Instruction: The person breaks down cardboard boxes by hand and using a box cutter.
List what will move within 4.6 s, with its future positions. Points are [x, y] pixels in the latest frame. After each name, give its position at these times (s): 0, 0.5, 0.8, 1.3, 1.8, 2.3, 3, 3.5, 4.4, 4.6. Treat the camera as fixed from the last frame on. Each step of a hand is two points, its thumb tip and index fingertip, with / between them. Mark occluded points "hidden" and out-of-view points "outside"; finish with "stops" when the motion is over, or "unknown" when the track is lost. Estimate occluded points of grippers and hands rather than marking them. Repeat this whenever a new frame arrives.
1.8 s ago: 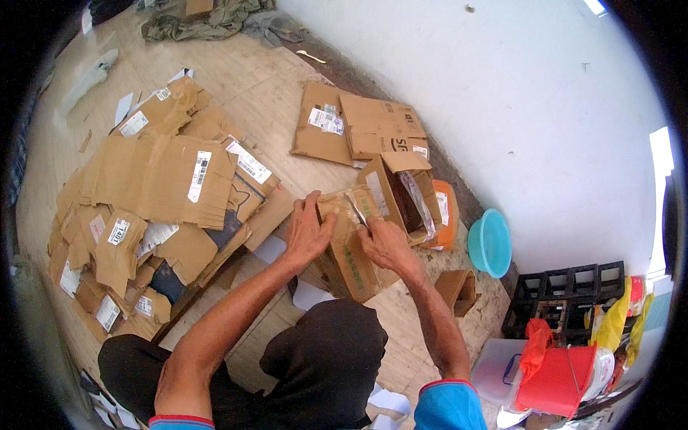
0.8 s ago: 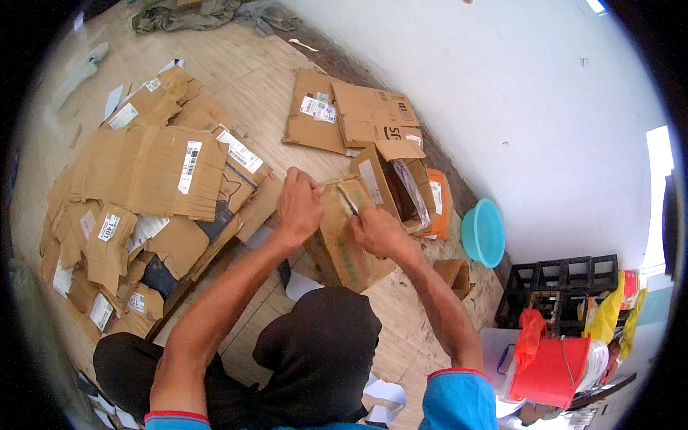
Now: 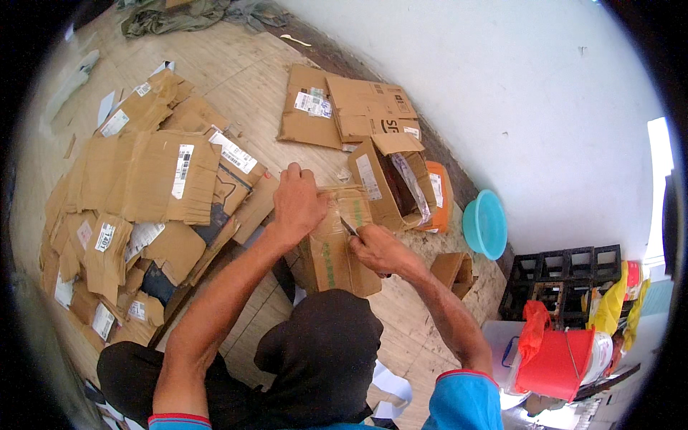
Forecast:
box cutter knife: [351, 231] [356, 242] [356, 245] [359, 249] [358, 249] [364, 251] [366, 251] [370, 259] [362, 269] [359, 267]
left hand: [325, 196]/[311, 184] [327, 194]/[316, 187] [327, 192]/[315, 189] [331, 200]/[325, 190] [313, 255]/[337, 224] [317, 244]/[348, 217] [315, 242]/[342, 217] [316, 245]/[348, 222] [325, 257]/[335, 238] [330, 254]/[329, 238]
right hand: [353, 238]/[368, 255] [356, 252]/[373, 268] [355, 257]/[371, 274] [360, 262]/[375, 280] [360, 261]/[373, 278] [368, 265]/[379, 273] [368, 262]/[380, 273] [372, 270]/[382, 277] [367, 281]/[375, 285] [367, 281]/[373, 282]

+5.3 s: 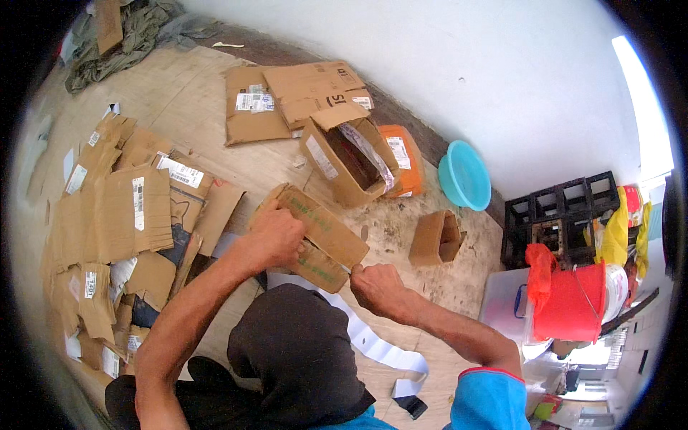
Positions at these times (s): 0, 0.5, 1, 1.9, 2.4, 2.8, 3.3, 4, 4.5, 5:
cardboard box with green print: [310, 238] [314, 230] [312, 231] [294, 233] [292, 233] [292, 232] [288, 238] [292, 241] [291, 234] [300, 232]
box cutter knife: [348, 270] [366, 273] [364, 263] [360, 261] [367, 267] [358, 252] [412, 247] [363, 244] [382, 258] [383, 277]
left hand: [292, 247]/[286, 238] [281, 244]/[285, 235] [294, 253]/[292, 247] [292, 214]/[300, 199] [283, 215]/[297, 196] [281, 215]/[297, 194] [280, 215]/[294, 201] [272, 203]/[280, 191] [270, 198]/[279, 188] [284, 198]/[285, 194]
right hand: [362, 285]/[365, 280] [365, 283]/[373, 280] [360, 272]/[365, 266] [356, 265]/[359, 260] [364, 276]/[372, 280] [353, 258]/[360, 267] [404, 249]/[406, 259] [344, 245]/[352, 250] [371, 256]/[365, 266] [380, 282]/[392, 281]

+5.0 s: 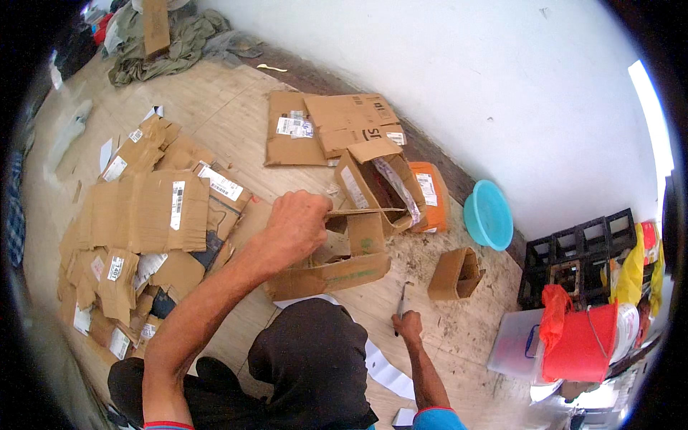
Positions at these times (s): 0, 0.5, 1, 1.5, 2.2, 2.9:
cardboard box with green print: [328, 254] [343, 262] [379, 204] [190, 125] [98, 133] [113, 128]
box cutter knife: [400, 306] [395, 318] [387, 337] [370, 374] hidden hidden
left hand: [317, 221]/[318, 218] [359, 255]/[357, 245] [351, 171]/[346, 166] [121, 136]/[73, 119] [85, 191]/[52, 165] [111, 242]/[89, 202]
right hand: [396, 312]/[408, 312] [366, 263]/[394, 230] [454, 202]/[452, 188] [315, 97]/[312, 71] [150, 77]/[163, 41] [211, 9]/[203, 10]

